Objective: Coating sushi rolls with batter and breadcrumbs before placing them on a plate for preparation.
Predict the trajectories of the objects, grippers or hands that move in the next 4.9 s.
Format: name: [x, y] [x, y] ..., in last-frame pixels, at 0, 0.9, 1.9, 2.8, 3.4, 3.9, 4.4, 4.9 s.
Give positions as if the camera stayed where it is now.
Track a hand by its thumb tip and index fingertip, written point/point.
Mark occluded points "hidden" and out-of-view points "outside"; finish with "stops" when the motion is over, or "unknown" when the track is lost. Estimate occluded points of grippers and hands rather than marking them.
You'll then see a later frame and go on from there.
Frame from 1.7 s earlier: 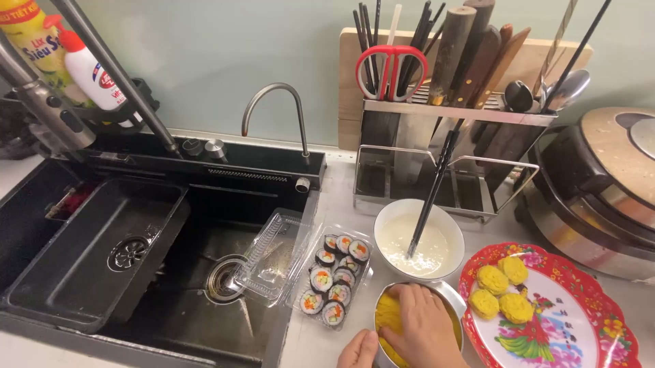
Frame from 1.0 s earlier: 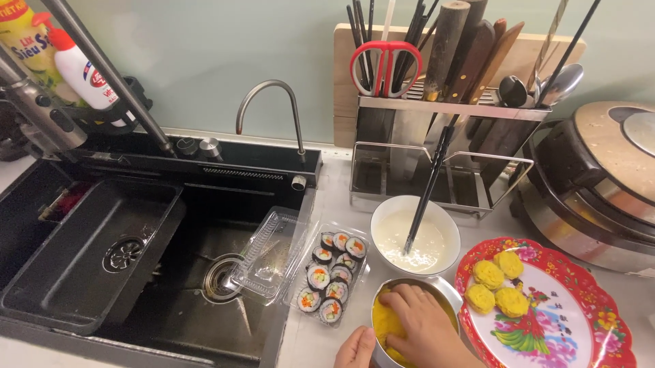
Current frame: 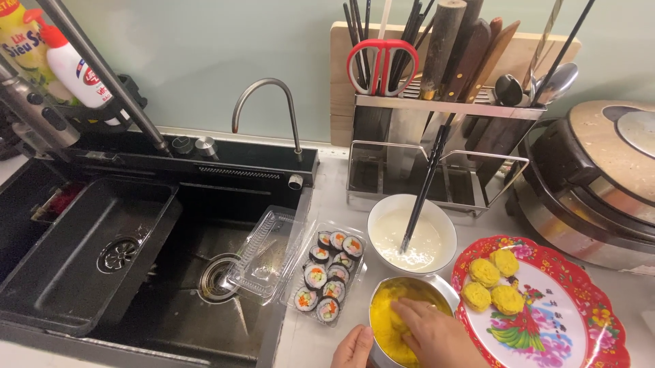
right hand: [406, 335]/[394, 304] [394, 350]/[393, 291] [407, 312]/[401, 288] [398, 333]/[392, 292] [402, 324]/[401, 306] [406, 327]/[399, 298] [392, 333]/[388, 312] [392, 346]/[392, 302]

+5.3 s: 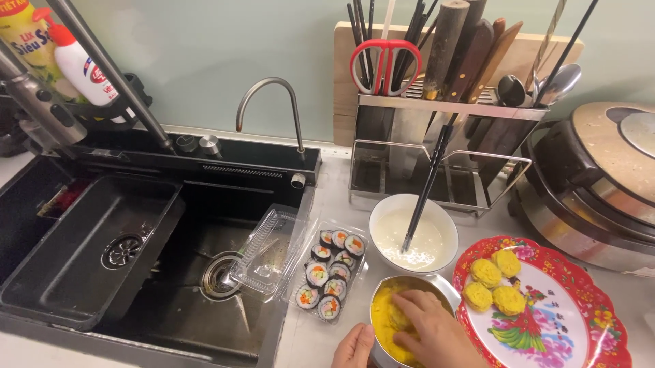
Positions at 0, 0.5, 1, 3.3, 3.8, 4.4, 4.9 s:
yellow breadcrumb-coated sushi slice: [402, 317] [407, 302] hidden [542, 284] [530, 286] stops
right hand: [396, 338]/[393, 297] [405, 307]/[402, 285] [390, 350]/[389, 303] [533, 288]/[535, 268] [550, 280]/[550, 271] [406, 326]/[407, 324] [415, 298]/[409, 295]

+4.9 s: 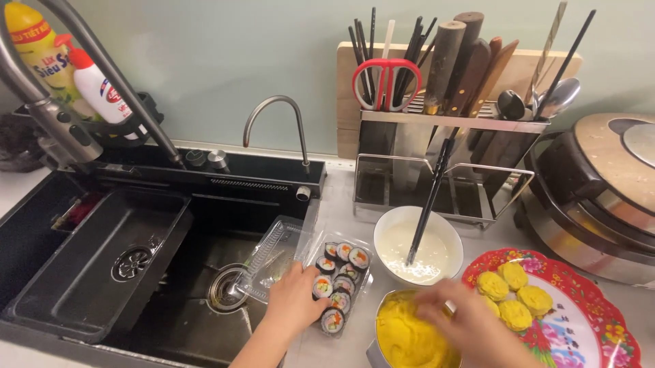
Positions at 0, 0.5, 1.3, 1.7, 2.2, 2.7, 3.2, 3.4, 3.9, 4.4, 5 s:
round sushi slice: [322, 287] [319, 288] [326, 263] [323, 273] [408, 240] [411, 242] [403, 248] [397, 247] [399, 251] [403, 250] [416, 232]
pair of black chopsticks: [430, 200] [429, 200] [497, 255] [499, 258] [492, 272] [509, 300] [465, 284] [495, 259] [489, 300] [462, 293] [529, 247]
left hand: [329, 301]/[316, 276] [324, 299]/[315, 280] [330, 275]/[328, 254] [312, 285]/[323, 263] [399, 251]/[411, 223] [317, 290]/[319, 302] [275, 327]/[268, 318] [272, 326]/[269, 320] [257, 331]/[270, 322] stops
right hand: [419, 312]/[413, 308] [414, 192]/[416, 198] [476, 238]/[462, 261] [476, 243]/[461, 261] [461, 268]/[453, 275] [477, 300]/[461, 289] [447, 292]/[438, 279] [486, 242]/[467, 249] [472, 309]/[440, 302] [429, 299]/[427, 281] [525, 223]/[501, 239]

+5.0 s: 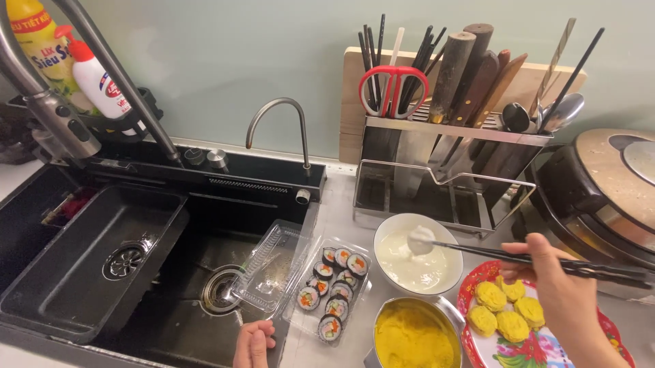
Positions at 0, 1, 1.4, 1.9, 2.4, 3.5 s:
round sushi slice: [421, 240] [407, 270] [411, 274] [412, 271] [426, 230] [408, 262]
pair of black chopsticks: [532, 260] [499, 296] [505, 287] [500, 270] [536, 267] [500, 307]
left hand: [257, 333]/[272, 327] [257, 332]/[276, 333] [257, 332]/[277, 336] stops
right hand: [531, 236]/[505, 250] [482, 285]/[466, 290] [477, 288]/[467, 284] [484, 252]/[472, 267] [556, 245]/[525, 257] [485, 292]/[470, 300]

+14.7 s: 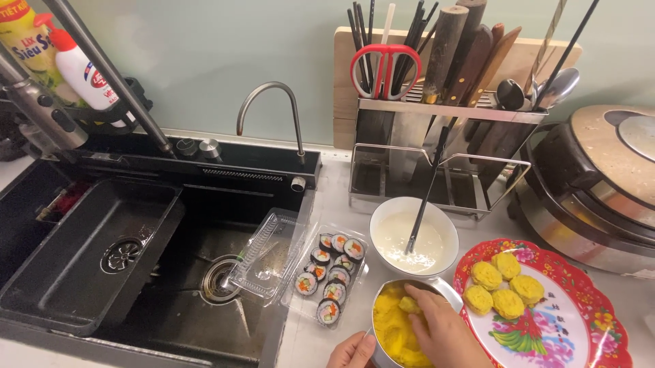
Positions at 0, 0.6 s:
round sushi slice: [409, 305] [400, 329]

